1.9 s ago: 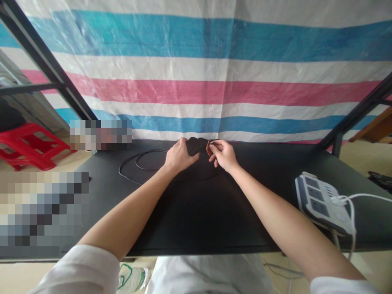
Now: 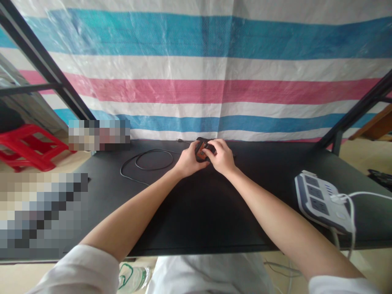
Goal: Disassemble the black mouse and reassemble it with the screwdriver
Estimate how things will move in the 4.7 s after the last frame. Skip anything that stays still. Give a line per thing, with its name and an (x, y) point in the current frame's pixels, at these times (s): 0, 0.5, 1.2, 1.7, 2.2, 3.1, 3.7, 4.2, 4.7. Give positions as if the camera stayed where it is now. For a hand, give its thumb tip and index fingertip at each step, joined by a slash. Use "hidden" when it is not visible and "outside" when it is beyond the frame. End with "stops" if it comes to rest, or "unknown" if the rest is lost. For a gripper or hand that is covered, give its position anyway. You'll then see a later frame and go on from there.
orange mouse circuit board: (202, 151) (201, 150) (200, 152) (199, 152) (195, 149) (191, 148) (194, 151) stops
left hand: (207, 163)/(200, 142) (206, 159)/(202, 144) (201, 155)/(200, 146) (200, 154)/(200, 146) (196, 149)/(197, 141) (191, 149)/(190, 140) (194, 154)/(200, 145) (196, 156)/(199, 153) (195, 157)/(198, 155)
right hand: (204, 149)/(205, 143) (203, 149)/(205, 144) (206, 151)/(202, 147) (204, 152)/(202, 146) (201, 154)/(202, 150) (201, 155)/(202, 157) (205, 153)/(205, 155) (204, 155)/(204, 156) (202, 156)/(202, 158)

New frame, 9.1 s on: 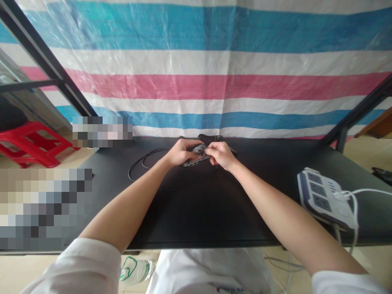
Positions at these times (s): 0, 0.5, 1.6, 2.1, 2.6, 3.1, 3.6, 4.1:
black wired mouse base: (195, 157) (195, 156) (195, 158) (191, 160) (186, 158) stops
orange mouse circuit board: (198, 154) (198, 152) (198, 154) (194, 158) (189, 155) stops
left hand: (200, 157)/(204, 152) (200, 155)/(204, 151) (202, 157)/(205, 151) (194, 156)/(203, 150) (188, 153)/(195, 145) stops
right hand: (205, 151)/(208, 155) (206, 149)/(205, 153) (207, 150)/(206, 156) (209, 143)/(206, 148) (220, 146)/(213, 141) (217, 148)/(214, 146) (218, 148)/(215, 148) (220, 143)/(217, 141)

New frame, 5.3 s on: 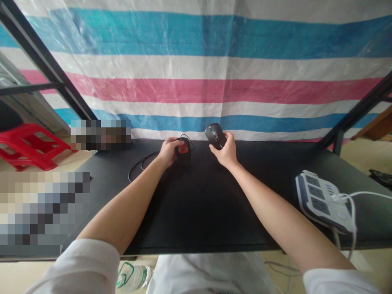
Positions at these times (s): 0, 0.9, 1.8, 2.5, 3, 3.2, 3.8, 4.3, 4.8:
black wired mouse base: (183, 153) (191, 150) (197, 149) (199, 151) (199, 151) (199, 151) (199, 150) (200, 149) (204, 153)
black mouse top shell: (216, 136) (199, 143) (201, 142) (199, 144) (199, 145) (199, 145) (199, 144) (200, 144) (205, 148)
left hand: (184, 143)/(179, 140) (188, 140)/(189, 136) (200, 143)/(197, 137) (201, 140)/(197, 141) (201, 139)/(197, 141) (201, 138)/(197, 142) (201, 138)/(197, 140) (200, 138)/(196, 139) (204, 147)/(198, 136)
right hand: (210, 145)/(221, 133) (193, 152)/(204, 139) (198, 148)/(204, 139) (201, 145)/(197, 148) (201, 146)/(197, 147) (201, 145)/(197, 147) (201, 142)/(199, 144) (202, 144)/(198, 140) (216, 133)/(204, 150)

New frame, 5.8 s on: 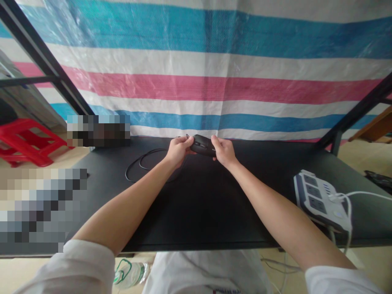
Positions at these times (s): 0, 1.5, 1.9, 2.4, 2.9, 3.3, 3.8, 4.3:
left hand: (199, 135)/(194, 142) (196, 137)/(194, 142) (196, 132)/(197, 140) (202, 144)/(200, 145) (202, 140)/(200, 145) (202, 138)/(199, 146) (197, 132)/(198, 145) (198, 134)/(199, 143)
right hand: (211, 133)/(215, 151) (207, 139)/(213, 154) (213, 132)/(216, 150) (217, 131)/(219, 149) (219, 129)/(219, 147) (218, 130)/(217, 148) (218, 128)/(216, 147) (211, 138)/(215, 152)

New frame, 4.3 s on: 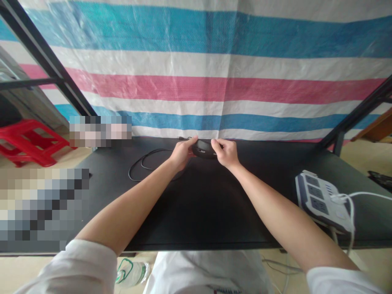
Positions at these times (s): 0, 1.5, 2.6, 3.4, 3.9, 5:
left hand: (199, 134)/(200, 143) (203, 141)/(204, 141) (196, 133)/(199, 144) (202, 141)/(200, 140) (201, 146)/(202, 144) (211, 156)/(204, 145)
right hand: (211, 138)/(216, 152) (218, 132)/(217, 148) (207, 143)/(211, 151) (206, 137)/(206, 145) (208, 138)/(200, 148) (205, 143)/(204, 151)

